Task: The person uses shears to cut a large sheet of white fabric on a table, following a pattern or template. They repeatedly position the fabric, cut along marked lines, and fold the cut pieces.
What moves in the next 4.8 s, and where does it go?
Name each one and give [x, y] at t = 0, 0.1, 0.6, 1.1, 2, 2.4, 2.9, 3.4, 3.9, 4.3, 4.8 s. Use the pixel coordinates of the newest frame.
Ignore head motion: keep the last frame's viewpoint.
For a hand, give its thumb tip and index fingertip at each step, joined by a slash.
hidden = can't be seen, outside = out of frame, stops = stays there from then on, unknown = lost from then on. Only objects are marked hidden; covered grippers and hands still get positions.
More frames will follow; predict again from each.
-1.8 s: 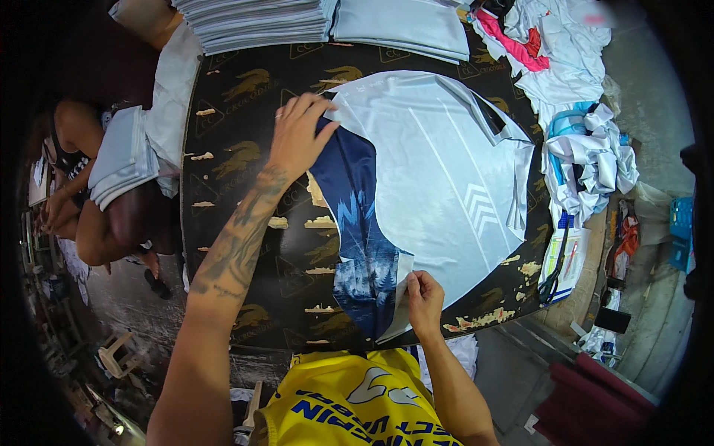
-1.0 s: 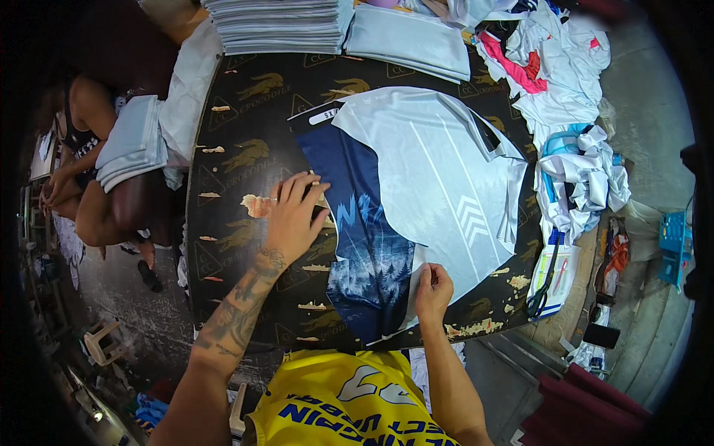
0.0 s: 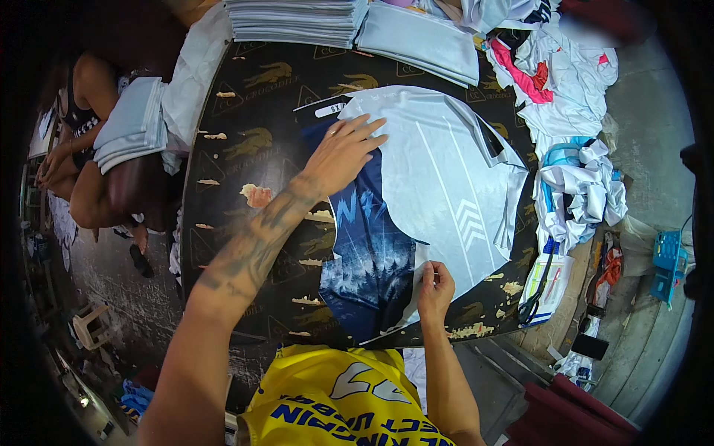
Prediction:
cut shorts panels, navy print with pale reverse: [415, 206] [416, 205] [415, 198] [379, 212] [409, 310] [516, 342] [380, 224] [390, 234] [378, 210] [415, 260] [422, 371]
left hand: [363, 162]/[376, 141] [371, 147]/[381, 136] [308, 171]/[309, 149] [259, 263]/[245, 233] [204, 355]/[163, 324] [76, 334]/[42, 276] [254, 325]/[236, 308] [203, 235]/[216, 223] [369, 174]/[369, 150] [364, 248]/[358, 241] [406, 351]/[404, 345]
right hand: [428, 263]/[422, 268] [428, 263]/[422, 269] [385, 292]/[386, 284] [476, 272]/[488, 254] [567, 280]/[569, 269] [647, 254]/[656, 233] [513, 245]/[524, 231] [535, 180]/[529, 189] [412, 273]/[411, 278] [445, 312]/[447, 306] [510, 323]/[516, 314]

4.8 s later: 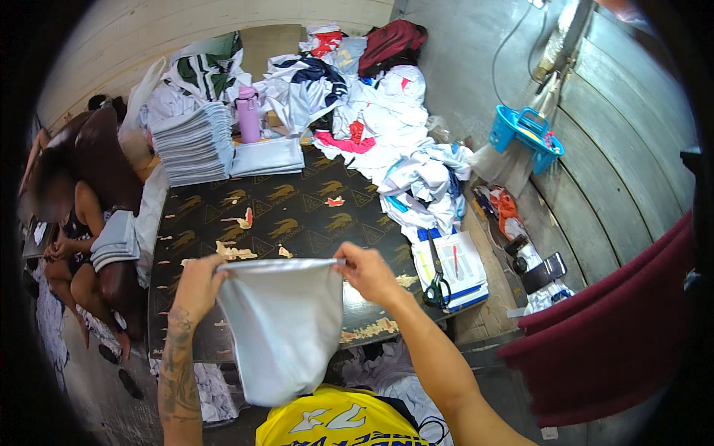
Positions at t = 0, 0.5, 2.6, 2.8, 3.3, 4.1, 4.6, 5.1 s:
cut shorts panels, navy print with pale reverse: [281, 323] [274, 254] [266, 157] stops
navy printed fabric sheet with number 15: hidden hidden [390, 46] [404, 175] [253, 294] [99, 208] [236, 291] [250, 276]
left hand: [228, 267]/[226, 263] [247, 302]/[243, 299] [370, 140]/[305, 91] [397, 177]/[383, 113] [175, 274]/[142, 225] unknown
right hand: [333, 265]/[337, 259] [323, 276]/[322, 273] outside [474, 39]/[468, 32] [306, 268]/[298, 259] [357, 108]/[347, 92] [352, 322]/[345, 293] [337, 270]/[347, 242]

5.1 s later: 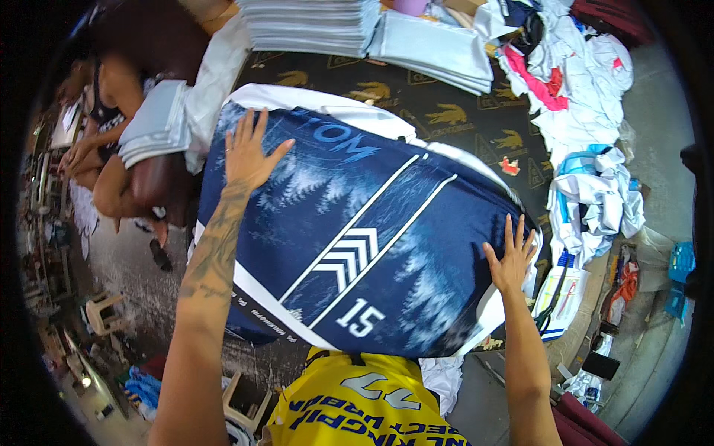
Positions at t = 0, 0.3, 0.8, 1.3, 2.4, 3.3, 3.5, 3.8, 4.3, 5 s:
navy printed fabric sheet with number 15: [363, 229] [379, 213] [399, 182] [393, 185] [401, 176] [420, 182] [419, 182] [418, 180] [403, 187] [403, 187]
navy printed fabric piece with pale reverse: hidden [258, 281] [270, 277] [283, 298] [277, 279] [268, 270] [277, 274] [285, 276] [247, 254] [214, 294]
large shears with dark green handles: [549, 306] [549, 306] [543, 306] [521, 370] [439, 343] [348, 260] [322, 236] [283, 202] [250, 181] [529, 311]
left hand: [280, 148]/[252, 115] [280, 119]/[255, 88] [386, 311]/[380, 287] [430, 357]/[431, 353] [434, 362]/[433, 355] [437, 356]/[436, 356] [440, 353]/[441, 355] [440, 357]/[437, 363] [311, 256]/[281, 230] [134, 301]/[119, 307]
right hand: [472, 257]/[499, 226] [449, 274]/[480, 248] [523, 325]/[541, 316] [515, 373]/[518, 368] [436, 364]/[451, 361] [348, 291]/[376, 295] [321, 270]/[351, 278] [282, 232]/[317, 243] [241, 190]/[276, 205] [509, 314]/[513, 324]

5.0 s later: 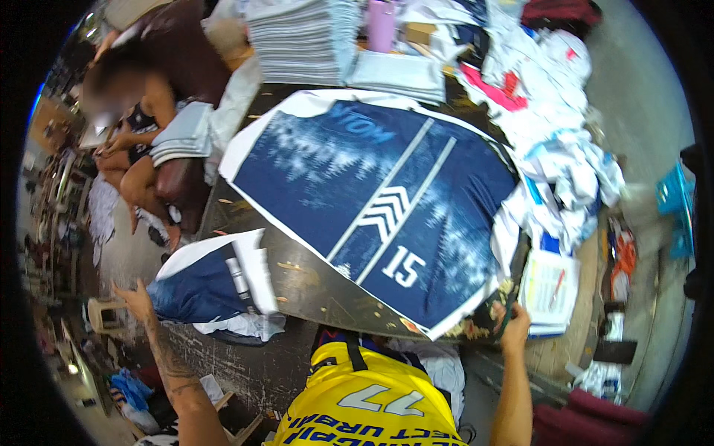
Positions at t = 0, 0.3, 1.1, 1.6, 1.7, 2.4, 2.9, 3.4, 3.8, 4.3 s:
navy printed fabric sheet with number 15: [379, 206] [383, 202] [353, 234] [366, 215] [357, 203] stops
navy printed fabric piece with pale reverse: [212, 284] [184, 216] hidden hidden hidden hidden [371, 428] [374, 327] [418, 99] [391, 222]
large shears with dark green handles: [513, 295] [549, 289] stops
left hand: [139, 270]/[124, 274] [239, 181]/[226, 170] [221, 146]/[213, 134] [251, 112]/[248, 100] [220, 134]/[212, 124] [253, 338]/[249, 322] [291, 427]/[301, 406] [256, 291]/[276, 261] [180, 146]/[186, 130] [212, 266]/[215, 255]
right hand: [495, 306]/[502, 317] [539, 303]/[549, 299] [495, 175]/[501, 158] [497, 166]/[510, 149] [498, 204]/[510, 181] [375, 373]/[390, 335] [466, 429]/[485, 406] unknown

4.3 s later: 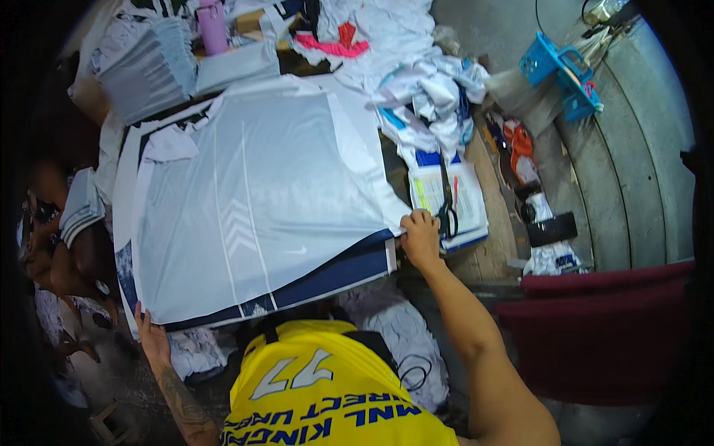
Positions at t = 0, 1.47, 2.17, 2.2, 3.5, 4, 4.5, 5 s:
navy printed fabric sheet with number 15: [329, 279] [334, 96] hidden hidden hidden hidden hidden hidden
navy printed fabric piece with pale reverse: [262, 201] [157, 64] [243, 262] [242, 265] [220, 186] [224, 216] [229, 214] [225, 207]
left hand: [143, 314]/[142, 303] [45, 211]/[51, 205] unknown

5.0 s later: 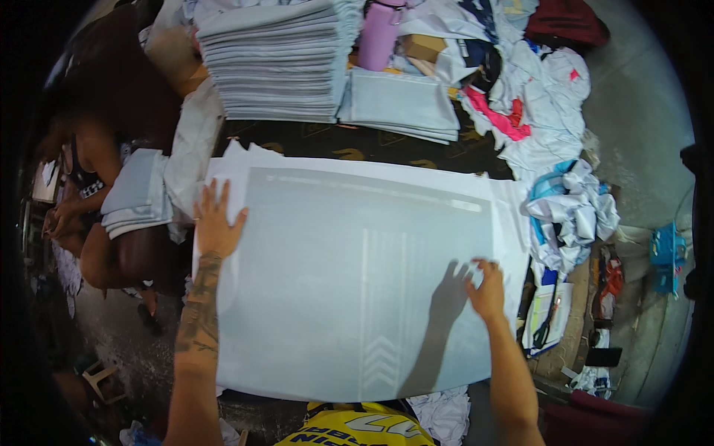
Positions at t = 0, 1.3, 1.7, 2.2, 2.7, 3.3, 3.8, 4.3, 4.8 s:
navy printed fabric piece with pale reverse: [359, 279] [393, 284] [393, 284] [419, 311] [422, 322] [424, 329] [426, 309] [386, 290] [419, 310]
large shears with dark green handles: [546, 323] [546, 323] [541, 321] [457, 434] [459, 410] [470, 391] [483, 368] [516, 358] [512, 318]
left hand: [239, 206]/[226, 175] [481, 292]/[483, 277] [459, 407]/[457, 401] [446, 389]/[445, 384] [452, 390]/[447, 392] [454, 394]/[450, 398] [449, 398]/[445, 399] [472, 297]/[479, 289] [475, 357]/[479, 345]
right hand: [470, 280]/[475, 262] [526, 348]/[539, 330] [537, 331]/[540, 332] outside [438, 432]/[441, 430] [450, 414]/[452, 421] [465, 383]/[466, 397] [519, 377]/[523, 378] [526, 342]/[534, 329]

